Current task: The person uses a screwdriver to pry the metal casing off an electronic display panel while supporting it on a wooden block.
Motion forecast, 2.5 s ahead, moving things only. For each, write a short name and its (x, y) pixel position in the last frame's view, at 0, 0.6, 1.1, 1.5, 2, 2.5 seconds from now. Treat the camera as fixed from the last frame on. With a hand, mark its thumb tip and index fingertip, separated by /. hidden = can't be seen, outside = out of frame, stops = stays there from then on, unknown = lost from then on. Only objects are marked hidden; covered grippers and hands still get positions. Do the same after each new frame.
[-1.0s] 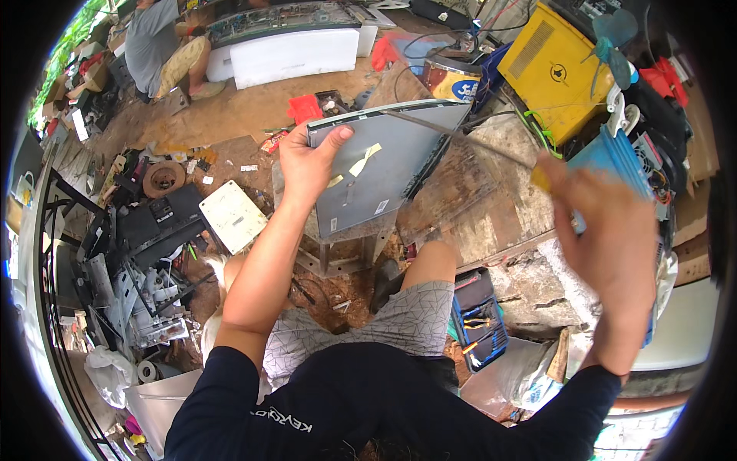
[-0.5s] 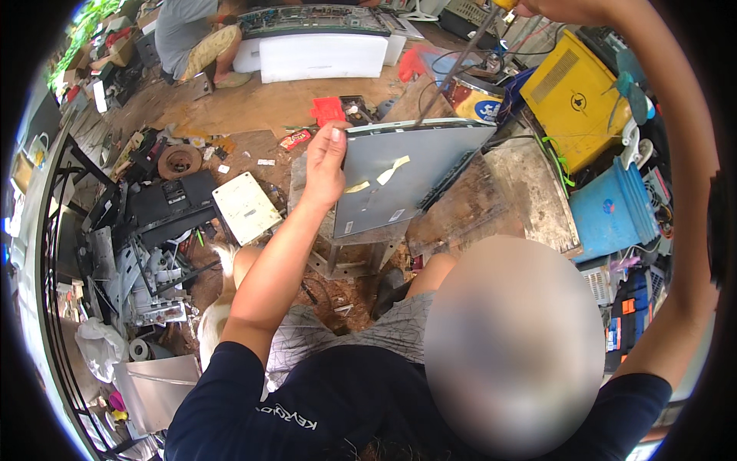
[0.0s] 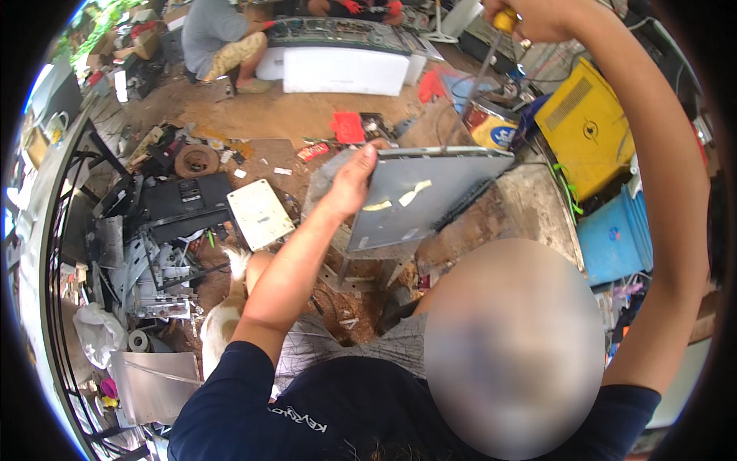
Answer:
gray metal-backed display panel: (417, 194) (432, 201) (427, 198) (421, 191) (428, 192) (410, 191)
long yellow-handled screwdriver: (481, 71) (505, 85) (509, 86) (518, 143) (506, 199) (482, 183)
left hand: (366, 141)/(394, 153) (392, 155)/(405, 152) (431, 150)/(422, 153) (415, 135)/(411, 140) (420, 135)/(417, 138) (443, 147)/(429, 140)
right hand: (525, 35)/(509, 27) (557, 55)/(542, 42) (568, 66)/(559, 53) (568, 159)/(571, 145) (501, 195)/(493, 194) (486, 159)/(481, 151)

